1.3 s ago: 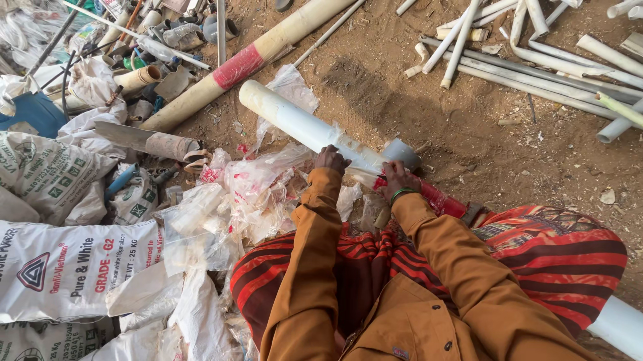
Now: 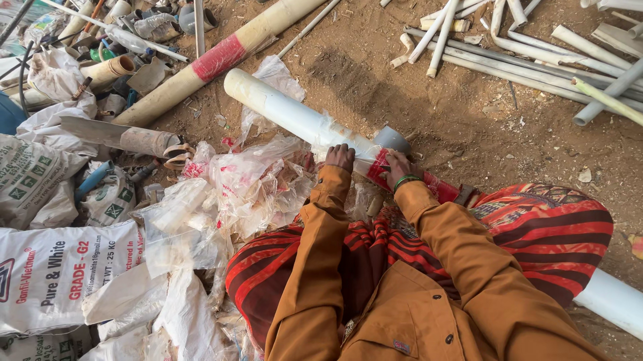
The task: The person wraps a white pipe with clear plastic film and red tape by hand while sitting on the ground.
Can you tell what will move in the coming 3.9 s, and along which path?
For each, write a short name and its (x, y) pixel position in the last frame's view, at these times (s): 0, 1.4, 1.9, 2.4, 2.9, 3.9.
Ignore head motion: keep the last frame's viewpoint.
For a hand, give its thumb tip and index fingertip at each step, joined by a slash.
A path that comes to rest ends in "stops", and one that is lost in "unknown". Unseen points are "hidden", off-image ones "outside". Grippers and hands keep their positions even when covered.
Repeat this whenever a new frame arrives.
long white pipe with red tape and clear film: (387, 169) (383, 174) (374, 177) (375, 180) (383, 178) (390, 171)
left hand: (350, 155)/(351, 154) (359, 170)/(357, 159) (361, 172)/(356, 166) (356, 169)/(362, 161) (358, 177)/(362, 163) (368, 169)/(370, 162)
right hand: (384, 172)/(387, 152) (388, 141)/(400, 133) (368, 158)/(367, 155) (374, 161)/(376, 158) (399, 174)/(399, 172) (417, 173)/(414, 165)

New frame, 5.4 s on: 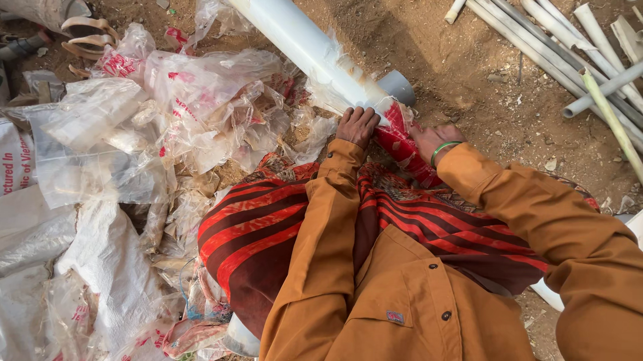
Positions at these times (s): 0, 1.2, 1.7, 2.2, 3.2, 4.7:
left hand: (367, 130)/(375, 117) (369, 128)/(375, 118) (365, 133)/(374, 123) (366, 129)/(372, 119) (367, 141)/(375, 124) (369, 147)/(373, 121)
right hand: (425, 144)/(416, 133) (410, 133)/(423, 136) (438, 157)/(429, 148) (431, 158)/(419, 141) (427, 146)/(415, 131) (417, 132)/(407, 122)

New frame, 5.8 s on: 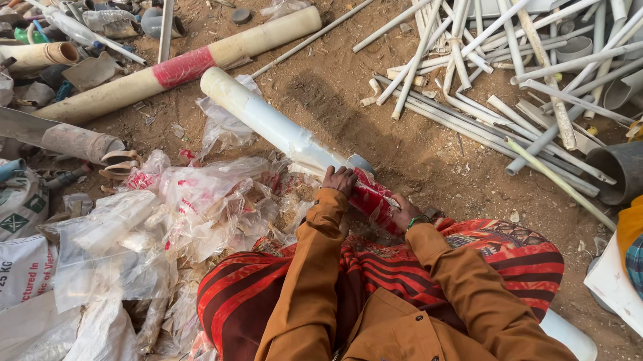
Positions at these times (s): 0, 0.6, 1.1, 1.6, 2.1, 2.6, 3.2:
long white pipe with red tape and clear film: (370, 196) (347, 178) (346, 183) (349, 183) (368, 192) (361, 197) (360, 194)
left hand: (350, 183)/(352, 179) (335, 180)/(324, 170) (326, 163)/(318, 166) (332, 171)/(296, 171) (346, 188)/(337, 186) (346, 190)/(340, 190) (346, 188)/(343, 188)
right hand: (393, 207)/(392, 195) (368, 203)/(369, 188) (372, 203)/(372, 198) (378, 205)/(379, 201) (397, 217)/(396, 217) (353, 185)/(352, 181) (356, 188)/(354, 184)

